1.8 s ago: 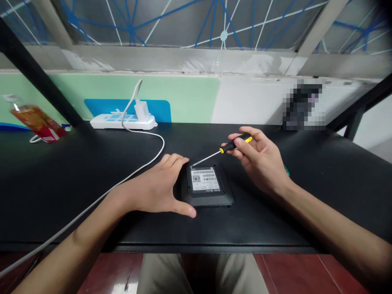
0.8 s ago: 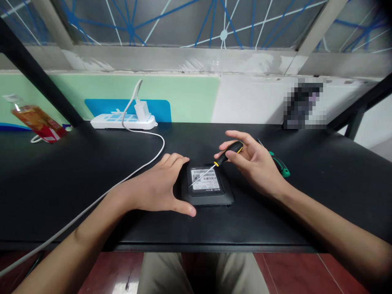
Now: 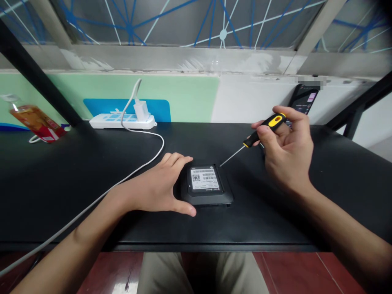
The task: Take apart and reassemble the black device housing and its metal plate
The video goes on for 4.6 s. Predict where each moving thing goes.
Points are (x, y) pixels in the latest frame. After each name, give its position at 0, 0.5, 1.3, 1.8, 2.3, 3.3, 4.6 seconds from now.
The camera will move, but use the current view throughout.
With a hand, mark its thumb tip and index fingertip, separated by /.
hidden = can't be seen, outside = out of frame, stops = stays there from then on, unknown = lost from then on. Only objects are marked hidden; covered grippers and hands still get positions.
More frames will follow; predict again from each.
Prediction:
left hand: (196, 215)/(195, 161) (193, 183)/(192, 162) (197, 217)/(198, 162) stops
right hand: (256, 127)/(273, 112) (256, 127)/(275, 113) (259, 126)/(267, 110) (257, 127)/(265, 105) (263, 130)/(268, 104) (269, 126)/(267, 105) (256, 133)/(265, 112)

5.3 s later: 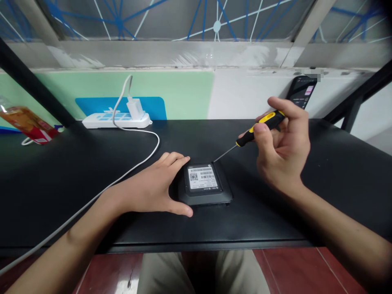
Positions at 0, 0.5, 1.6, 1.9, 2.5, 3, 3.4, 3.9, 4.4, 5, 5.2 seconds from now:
yellow and black screwdriver: (249, 136) (247, 145) (245, 144) (243, 143) (244, 142) (245, 143) (244, 143) (244, 144) (245, 143) (246, 144) (250, 139)
left hand: (193, 216)/(194, 160) (192, 205)/(188, 156) (193, 205)/(187, 157) stops
right hand: (252, 128)/(266, 101) (252, 131)/(262, 105) (258, 126)/(255, 104) (251, 129)/(254, 105) (254, 127)/(254, 104) (256, 126)/(253, 108) (251, 128)/(253, 105) (257, 128)/(254, 106) (259, 126)/(254, 106) (252, 129)/(254, 108) (257, 124)/(266, 99)

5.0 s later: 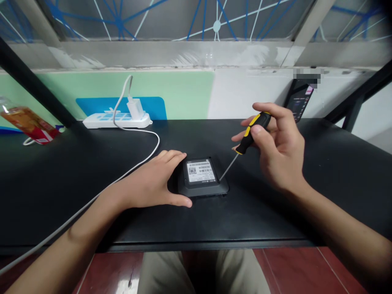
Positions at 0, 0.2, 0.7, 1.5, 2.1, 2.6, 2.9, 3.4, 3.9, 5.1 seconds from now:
yellow and black screwdriver: (246, 143) (248, 139) (228, 144) (221, 151) (221, 149) (220, 148) (222, 149) (223, 150) (223, 151) (227, 150)
left hand: (192, 204)/(187, 156) (195, 205)/(187, 156) (201, 207)/(192, 156) stops
right hand: (251, 128)/(253, 107) (256, 123)/(265, 98) (242, 131)/(249, 111) (234, 135)/(235, 117) (230, 140)/(239, 117) (234, 138)/(236, 114) (234, 136)/(236, 119) (236, 135)/(235, 120) (231, 139)/(234, 118) (230, 140)/(239, 111)

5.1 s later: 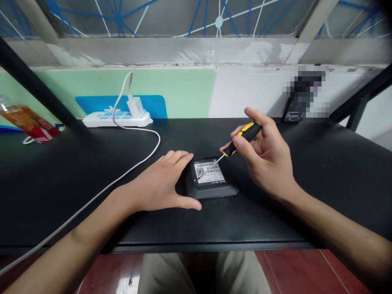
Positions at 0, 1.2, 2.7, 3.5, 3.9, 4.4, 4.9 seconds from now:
yellow and black screwdriver: (230, 149) (249, 159) (246, 162) stops
green and black screwdriver: hidden hidden (299, 130) (265, 147) (266, 146) (275, 151) (278, 154)
left hand: (201, 207)/(194, 157) (205, 210)/(199, 157) (199, 204)/(196, 154) (196, 202)/(192, 155) stops
right hand: (233, 139)/(243, 109) (234, 144)/(233, 134) (322, 127)/(328, 119) (277, 123)/(273, 126) (278, 123)/(274, 121) (277, 148)/(293, 124) (291, 142)/(300, 129)

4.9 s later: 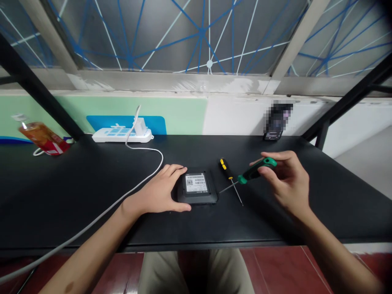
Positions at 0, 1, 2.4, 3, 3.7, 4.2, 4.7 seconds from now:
green and black screwdriver: (249, 174) (239, 152) (243, 160) (244, 160) (233, 160) (246, 172) (256, 164)
right hand: (256, 166)/(263, 157) (250, 140)/(250, 138) (253, 148)/(255, 145) (254, 149)/(256, 145) (232, 155)/(241, 146) (254, 164)/(255, 166) (266, 165)/(270, 170)

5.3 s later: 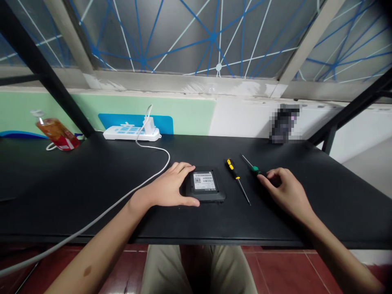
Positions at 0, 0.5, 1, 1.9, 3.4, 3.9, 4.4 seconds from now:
black housing cover with white label: (205, 182) (205, 182) (204, 183) (205, 184) (203, 184) (208, 176) (212, 167)
black housing base with green circuit board: hidden hidden hidden hidden hidden (201, 196) (181, 184)
left hand: (199, 205)/(198, 168) (200, 207)/(197, 168) (199, 205)/(196, 167) (196, 209)/(196, 168) (196, 208)/(198, 166) (196, 208)/(193, 159) (174, 206)/(173, 162)
right hand: (258, 176)/(269, 179) (218, 174)/(220, 171) (209, 163)/(214, 169) (206, 153)/(212, 169) (212, 208)/(207, 163) (214, 196)/(219, 151) (217, 184)/(226, 145)

